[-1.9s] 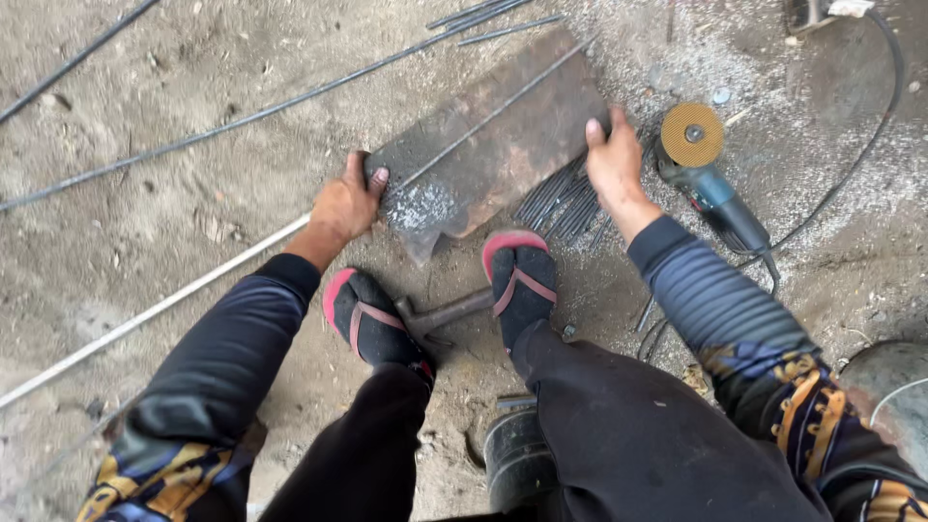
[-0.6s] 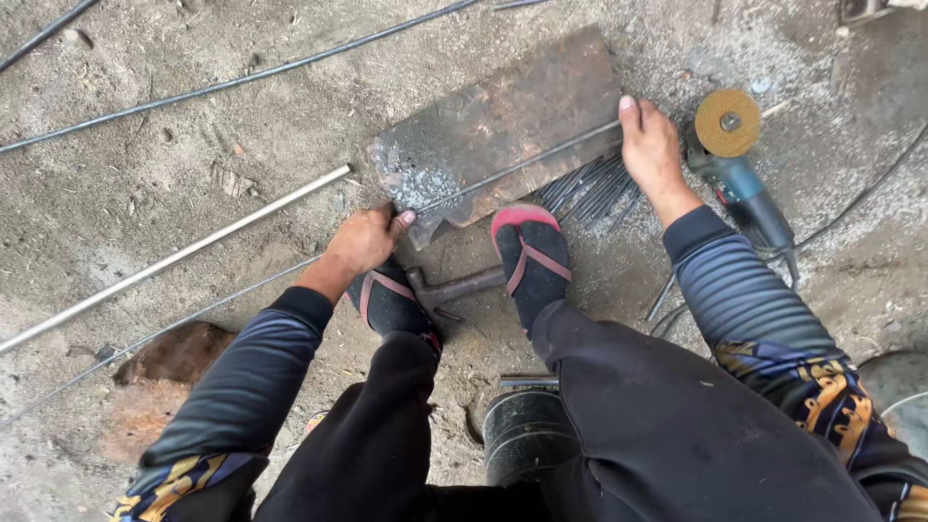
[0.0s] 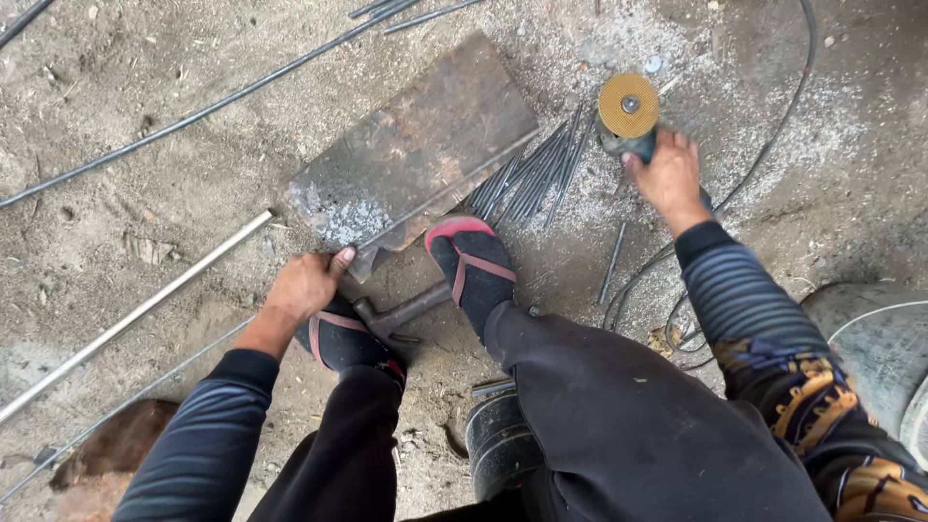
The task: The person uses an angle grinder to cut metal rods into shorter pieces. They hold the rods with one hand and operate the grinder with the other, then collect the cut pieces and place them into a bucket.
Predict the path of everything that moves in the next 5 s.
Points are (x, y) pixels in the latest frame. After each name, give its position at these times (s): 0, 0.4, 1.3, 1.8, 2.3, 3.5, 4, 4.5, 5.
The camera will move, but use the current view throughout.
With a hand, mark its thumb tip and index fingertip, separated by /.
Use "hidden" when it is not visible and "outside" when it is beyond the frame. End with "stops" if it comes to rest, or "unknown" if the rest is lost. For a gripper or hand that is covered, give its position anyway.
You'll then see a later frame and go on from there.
angle grinder with yellow disc: (647, 148) (640, 147) (633, 180) (654, 216) (628, 227) (542, 225) (542, 215) (537, 197) (531, 192)
long thin metal rod: (357, 251) (358, 241) (345, 239) (346, 245) (358, 241) (385, 234) stops
left hand: (353, 249)/(330, 271) (352, 244)/(331, 265) (344, 243)/(322, 263) (346, 245)/(326, 271) (351, 242)/(329, 264) (374, 239)/(360, 256) stops
right hand: (625, 156)/(659, 130) (615, 160)/(642, 153) (631, 192)/(638, 158) (646, 225)/(624, 196) (707, 219)/(605, 215) (543, 203)/(549, 207) (548, 194)/(552, 198) (543, 174)/(541, 193) (531, 166)/(538, 170)

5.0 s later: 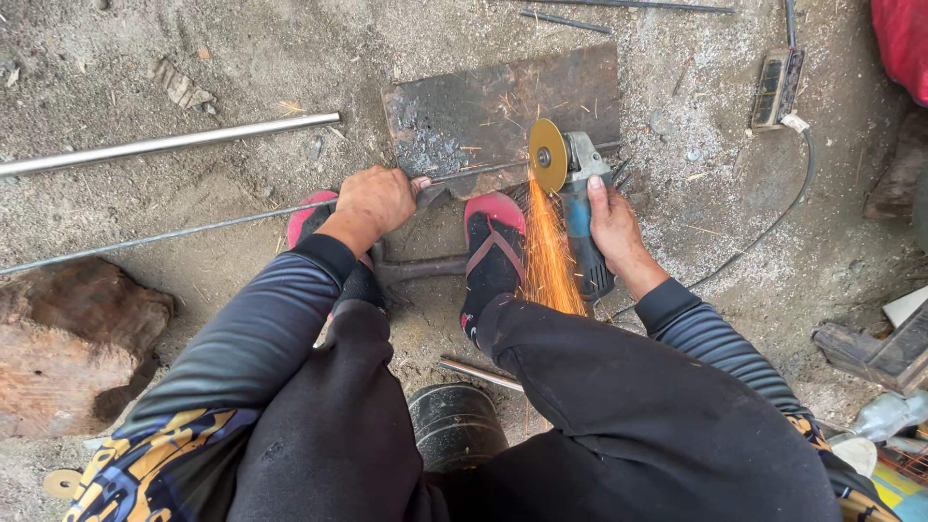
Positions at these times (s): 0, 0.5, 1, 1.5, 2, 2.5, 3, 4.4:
angle grinder with yellow disc: (580, 203) (578, 207) (578, 202) (594, 200) (581, 167) (649, 213) (648, 217) (637, 220)
long thin metal rod: (426, 181) (427, 183) (426, 181) (422, 188) (300, 197) (394, 181) (390, 193) (374, 198)
left hand: (428, 179)/(396, 192) (424, 180)/(394, 196) (426, 179)/(395, 193) (422, 183)/(386, 198) (301, 194)/(291, 196) (394, 181)/(353, 196) (390, 195)/(365, 216) (377, 197)/(362, 195)
right hand: (596, 180)/(583, 190) (595, 184)/(580, 193) (594, 183)/(578, 189) (623, 183)/(581, 200) (632, 137)/(571, 140) (701, 205)/(651, 187) (699, 211)/(643, 199) (688, 207)/(634, 196)

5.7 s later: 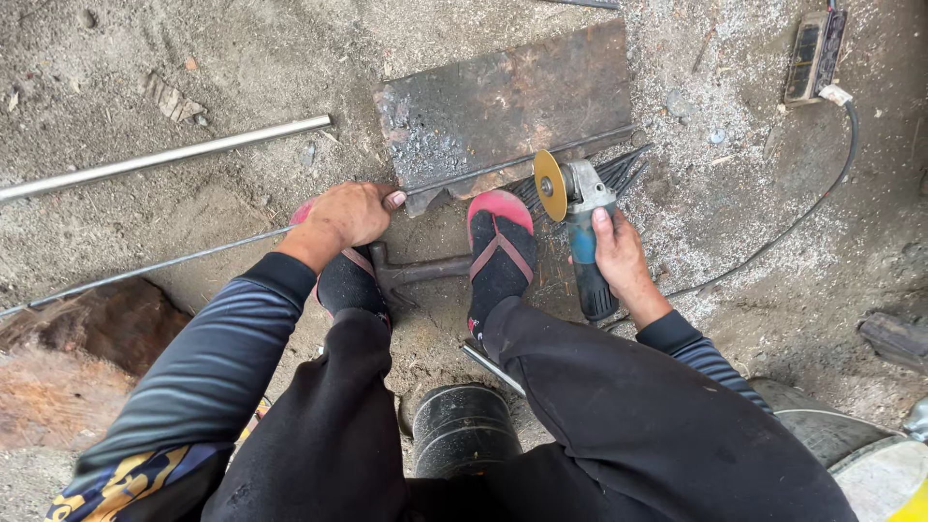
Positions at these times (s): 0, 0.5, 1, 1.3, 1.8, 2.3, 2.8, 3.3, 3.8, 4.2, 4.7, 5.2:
angle grinder with yellow disc: (584, 229) (591, 215) (590, 205) (591, 200) (590, 197) (588, 197) (587, 211) (603, 157) (638, 183) (587, 130) (689, 188) (649, 230)
long thin metal rod: (403, 194) (401, 194) (402, 194) (404, 192) (402, 189) (402, 189) (402, 194) (363, 193) (346, 188) (346, 188) (368, 182) (369, 182)
left hand: (400, 194)/(392, 193) (403, 193)/(389, 193) (405, 193)/(388, 197) (406, 192)/(390, 197) (405, 189)/(386, 197) (404, 191)/(389, 195) (405, 192)/(390, 197) (373, 190)/(361, 185) (339, 185)/(312, 173) (499, 249)/(476, 225) (368, 203)/(362, 198) (381, 205)/(366, 197)
right hand: (599, 211)/(588, 209) (606, 198)/(596, 201) (606, 186)/(591, 190) (607, 180)/(591, 190) (604, 175)/(597, 174) (602, 179)/(591, 181) (609, 185)/(587, 195) (661, 127)/(596, 129) (699, 173)/(624, 170) (657, 124)/(560, 121) (727, 198)/(658, 195) (613, 259)/(617, 256)

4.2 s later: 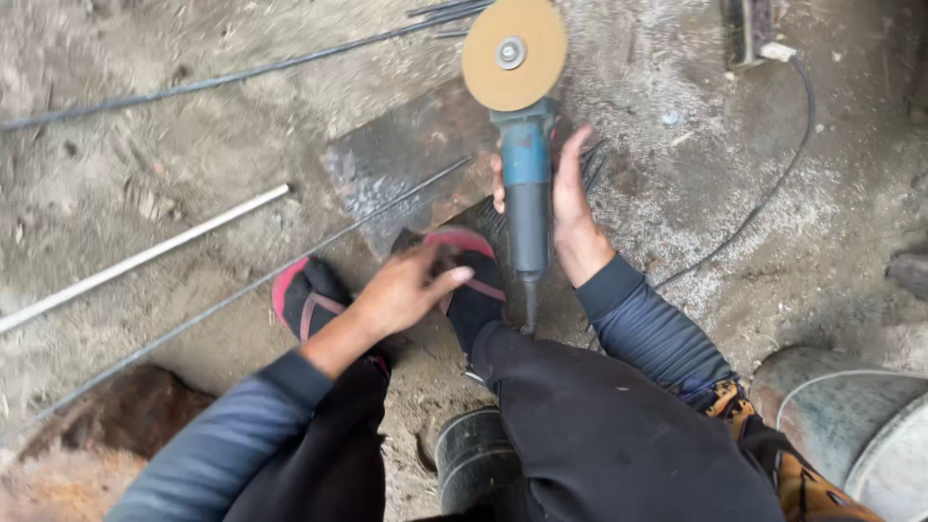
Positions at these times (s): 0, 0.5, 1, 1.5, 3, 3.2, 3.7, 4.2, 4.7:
angle grinder with yellow disc: (523, 148) (660, 175) (630, 224) (619, 207) stops
long thin metal rod: (307, 252) (332, 237) (332, 238) (329, 234) (246, 288) stops
bunch of short cut rods: hidden hidden hidden hidden (498, 242) (493, 242) (484, 222) (481, 253) (482, 261)
left hand: (466, 275)/(446, 254) (342, 255)/(339, 250) (355, 253)/(343, 249) (368, 252)/(360, 242) (487, 267)/(489, 266) (475, 264)/(491, 263) (464, 251)/(477, 274) (466, 266)/(484, 278) (467, 270)/(496, 272)
right hand: (591, 127)/(501, 144) (702, 177)/(633, 187) (601, 259)/(608, 254) (587, 231)/(606, 266) (508, 230)/(511, 226) (504, 243)/(508, 228) (494, 257)/(494, 240) (489, 266)/(474, 238) (484, 275)/(474, 257)

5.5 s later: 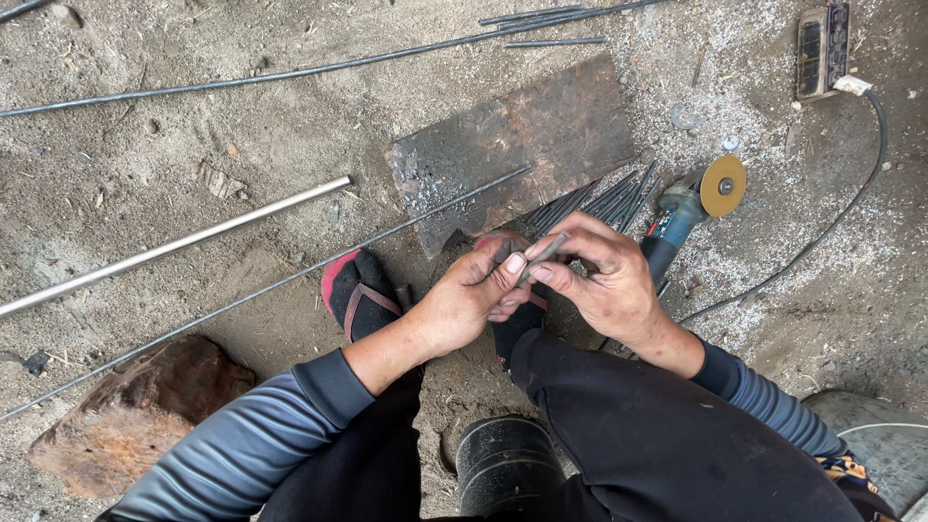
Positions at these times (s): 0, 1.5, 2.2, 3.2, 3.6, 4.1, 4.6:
bunch of short cut rods: (536, 258) (446, 219) (506, 227) (444, 216) (449, 222) (451, 233) (468, 238)
left hand: (520, 260)/(532, 274) (470, 208)/(485, 213) (524, 233)/(554, 217) (448, 200)/(464, 184) (448, 208)/(465, 194) (449, 219)/(465, 203) (479, 221)/(489, 207)
right hand: (535, 274)/(531, 252) (626, 175)/(615, 196) (511, 235)/(524, 227) (574, 212)/(591, 238) (576, 207)/(623, 195) (622, 210)/(629, 204) (529, 232)/(511, 207)

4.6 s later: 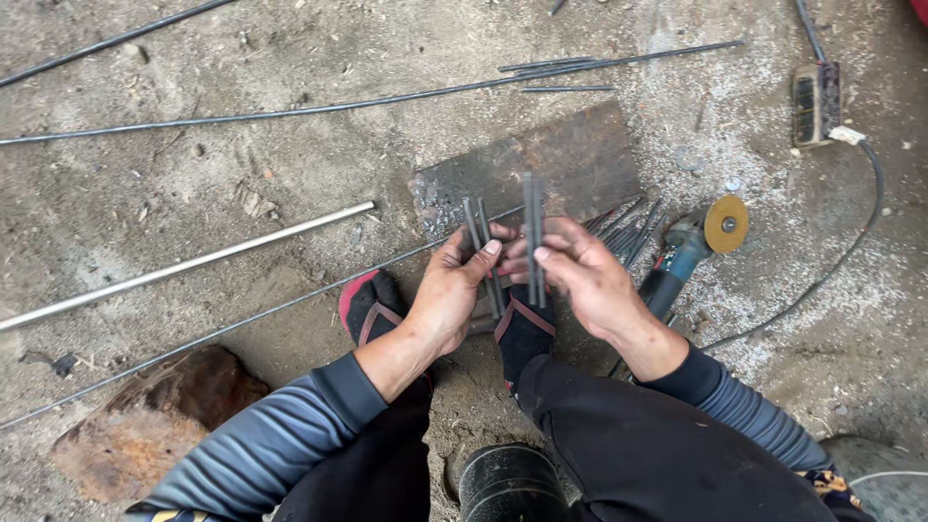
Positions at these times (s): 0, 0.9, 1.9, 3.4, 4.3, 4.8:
bunch of short cut rods: (484, 258) (476, 243) (508, 257) (426, 271) (428, 266) (425, 259)
small bundle of short rods: (548, 65) (548, 65) (548, 65) (536, 60) (541, 82) outside
left hand: (496, 243)/(504, 230) (479, 234)/(492, 221) (519, 275)/(530, 245) (435, 237)/(450, 237) (438, 234)/(451, 234) (433, 229)/(445, 225)
right hand: (542, 255)/(526, 231) (531, 269)/(520, 251) (533, 269)/(532, 248) (548, 101)/(545, 73) (542, 102)/(538, 69) outside

